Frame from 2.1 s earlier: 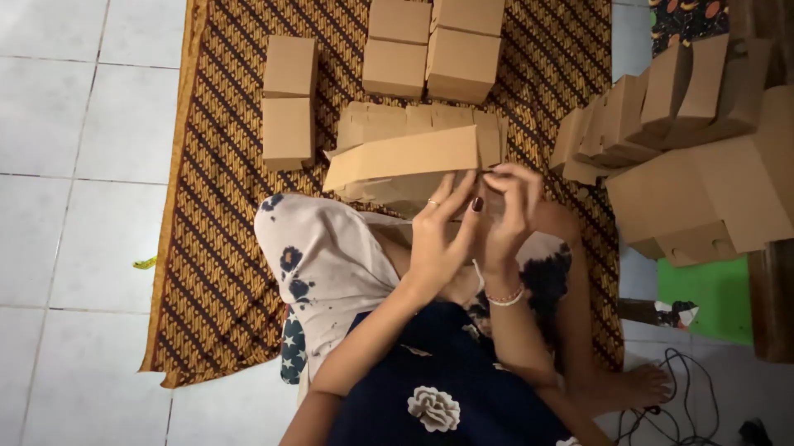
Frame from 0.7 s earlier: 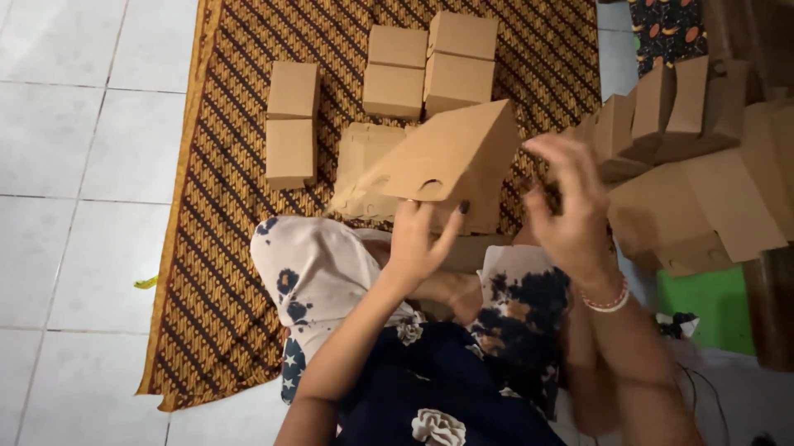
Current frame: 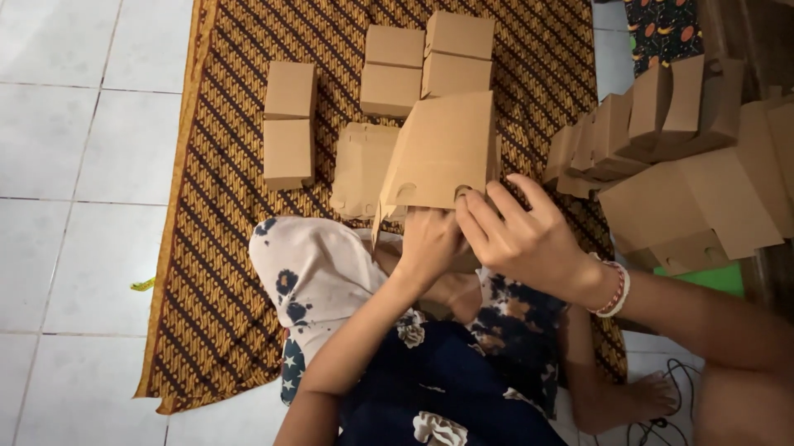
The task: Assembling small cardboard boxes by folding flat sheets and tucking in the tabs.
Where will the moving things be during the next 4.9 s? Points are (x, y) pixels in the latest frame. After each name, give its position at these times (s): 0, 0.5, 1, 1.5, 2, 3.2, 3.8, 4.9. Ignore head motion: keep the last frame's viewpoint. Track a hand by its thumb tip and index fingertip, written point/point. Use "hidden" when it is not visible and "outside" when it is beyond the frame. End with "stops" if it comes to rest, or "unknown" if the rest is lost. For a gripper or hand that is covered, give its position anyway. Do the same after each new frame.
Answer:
brown cardboard box with scalloped lid: (440, 155) (435, 165) (429, 204) (406, 183) (401, 180) (406, 171) (406, 172) (423, 183)
left hand: (460, 228)/(460, 217) (471, 225)/(460, 211) (472, 193)/(478, 195) (461, 178)/(470, 189) (463, 173)/(470, 179) (460, 181)/(460, 175) (461, 180)/(464, 178) (474, 188)/(479, 202)
right hand: (465, 196)/(468, 199) (474, 177)/(479, 187) (491, 148)/(495, 154) (488, 168)/(494, 170) (486, 166)/(494, 169) (484, 163)/(487, 162) (482, 164)/(490, 163) (456, 182)/(455, 176)

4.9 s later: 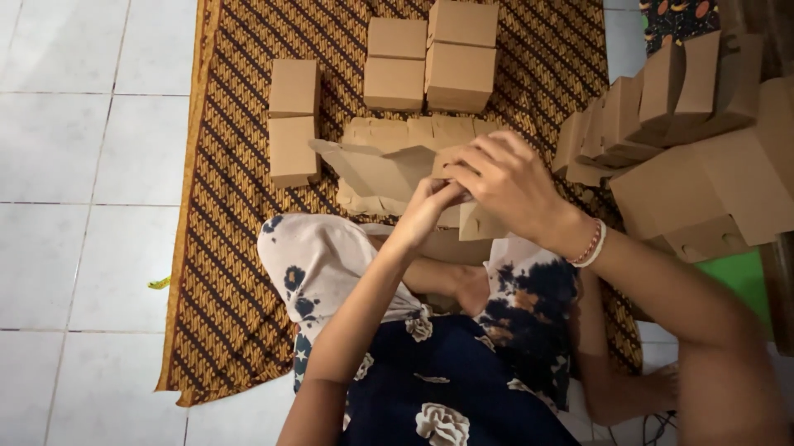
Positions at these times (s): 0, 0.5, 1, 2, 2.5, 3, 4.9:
brown cardboard box with scalloped lid: (422, 176) (452, 185) (448, 178) (416, 188) (418, 187) (413, 189) (422, 183)
left hand: (473, 179)/(479, 193) (388, 152)/(436, 167) (404, 162)/(428, 168) (441, 195)/(438, 180) (426, 200)/(428, 185) (440, 182)/(447, 171) (445, 184)/(445, 167)
right hand: (455, 174)/(454, 168) (489, 153)/(488, 153) (482, 154)/(480, 156) (460, 147)/(463, 148) (460, 147)/(463, 147) (456, 151)/(459, 150) (457, 172)/(457, 173)

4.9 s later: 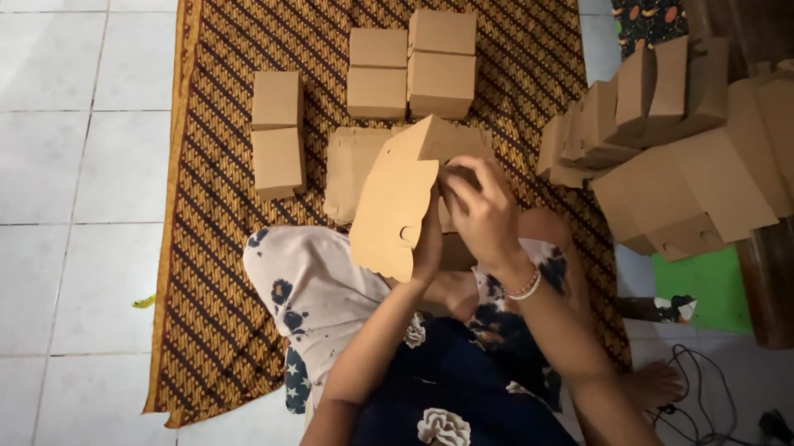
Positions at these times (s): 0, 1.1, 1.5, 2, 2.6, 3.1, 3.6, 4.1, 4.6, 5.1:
brown cardboard box with scalloped lid: (409, 192) (374, 182) (364, 193) (392, 182) (427, 169) (423, 180) (421, 180) (420, 180) (417, 182) (414, 182)
left hand: (432, 193)/(432, 176) (304, 181)/(322, 170) (318, 197)/(335, 186) (353, 206)/(370, 195) (424, 202)/(424, 186) (374, 183)/(391, 204) (370, 183)/(393, 184) (380, 186)/(401, 197) (389, 188)/(408, 193) (422, 198)/(409, 183)
right hand: (443, 181)/(443, 181) (454, 176)/(468, 130) (441, 169)/(436, 150) (472, 147)/(474, 168) (486, 153)/(492, 137) (486, 156)/(474, 148) (460, 174)/(449, 175) (445, 197)/(451, 189) (445, 184)/(444, 178) (446, 180)/(445, 181)

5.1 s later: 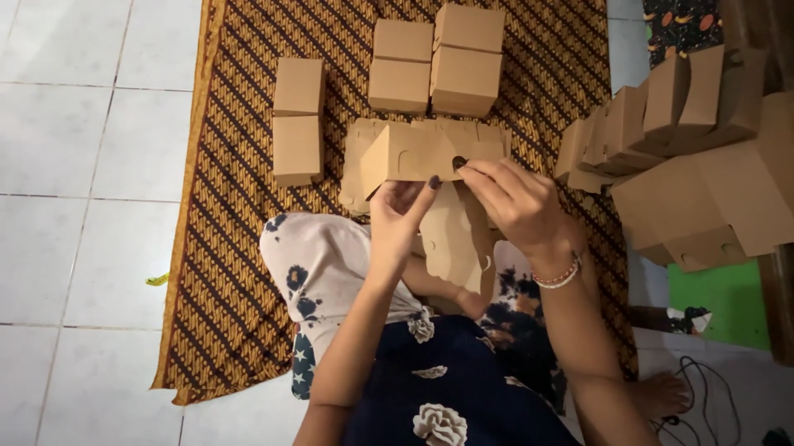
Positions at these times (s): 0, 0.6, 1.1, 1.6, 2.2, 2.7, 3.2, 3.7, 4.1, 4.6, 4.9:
brown cardboard box with scalloped lid: (432, 171) (438, 170) (437, 164) (436, 167) (436, 166) (440, 168) (441, 164) (440, 168) (429, 164) (407, 158) (407, 161)
left hand: (439, 187)/(426, 173) (459, 193)/(418, 161) (451, 184)/(454, 176) (448, 183)/(453, 171) (446, 177)/(448, 166) (449, 178)/(453, 168) (454, 174)/(463, 176) (451, 182)/(450, 171) (432, 170)/(437, 168) (415, 168)/(404, 146) (413, 168)/(402, 147)
right hand: (465, 171)/(464, 172) (470, 166)/(467, 167) (479, 159)/(476, 161) (476, 162)/(471, 165) (471, 164)/(468, 166) (473, 165)/(471, 167) (476, 167)/(470, 163) (478, 165)/(472, 167) (471, 171)/(463, 165) (473, 198)/(483, 184) (472, 200)/(490, 196)

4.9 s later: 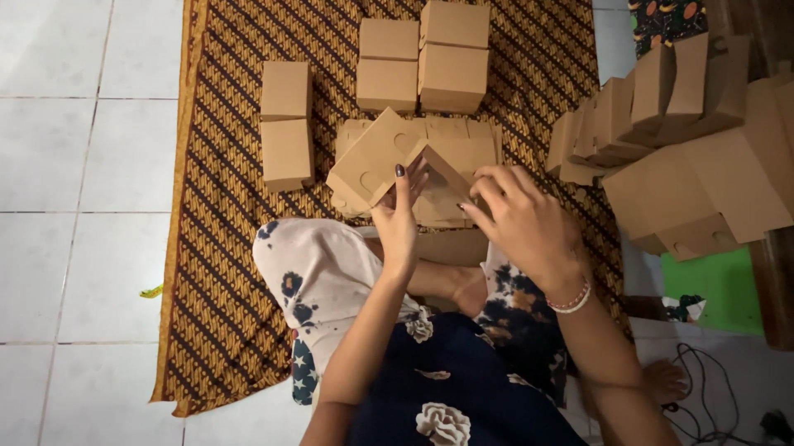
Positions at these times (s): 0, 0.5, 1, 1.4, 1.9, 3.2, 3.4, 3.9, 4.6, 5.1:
brown cardboard box with scalloped lid: (397, 165) (414, 185) (437, 193) (420, 192) (419, 205) (407, 193) (413, 193) (404, 190) (406, 191) (411, 181)
left hand: (403, 172)/(392, 151) (406, 182)/(395, 165) (444, 204)/(449, 208) (476, 212)/(477, 206) (462, 193)/(470, 187) (449, 187)/(455, 183) (451, 190)/(452, 184) (453, 190)/(452, 183) (451, 185)/(451, 180) (443, 179)/(443, 188)
right hand: (464, 201)/(482, 196) (475, 181)/(484, 188) (467, 164)/(485, 177) (457, 169)/(474, 171) (458, 168)/(469, 156) (466, 168)/(469, 159) (469, 168)/(473, 164) (474, 169)/(473, 169) (473, 165)/(471, 165) (474, 168)/(463, 176)

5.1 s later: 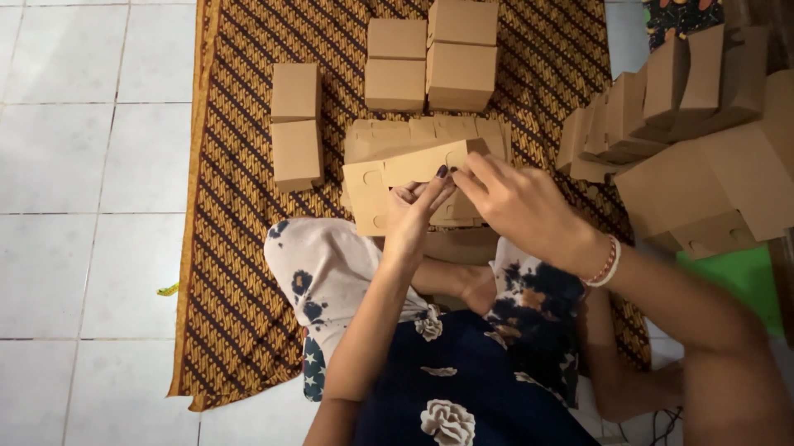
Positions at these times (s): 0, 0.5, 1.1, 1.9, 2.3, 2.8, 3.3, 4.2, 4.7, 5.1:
brown cardboard box with scalloped lid: (416, 180) (414, 168) (460, 178) (445, 184) (441, 197) (439, 200) (434, 205) (428, 185) stops
left hand: (447, 177)/(447, 186) (422, 168)/(399, 190) (395, 175)/(399, 173) (357, 167)/(367, 161) (417, 177)/(438, 184) (431, 184)/(435, 200) (441, 191)/(434, 214) (440, 188)/(440, 173) (444, 193)/(444, 169) (448, 191)/(447, 170)
right hand: (477, 166)/(467, 174) (526, 154)/(510, 130) (528, 171)/(522, 139) (518, 153)/(516, 152) (495, 161)/(489, 162) (476, 170)/(467, 170) (472, 170)/(468, 171) (471, 159)/(471, 162) stops

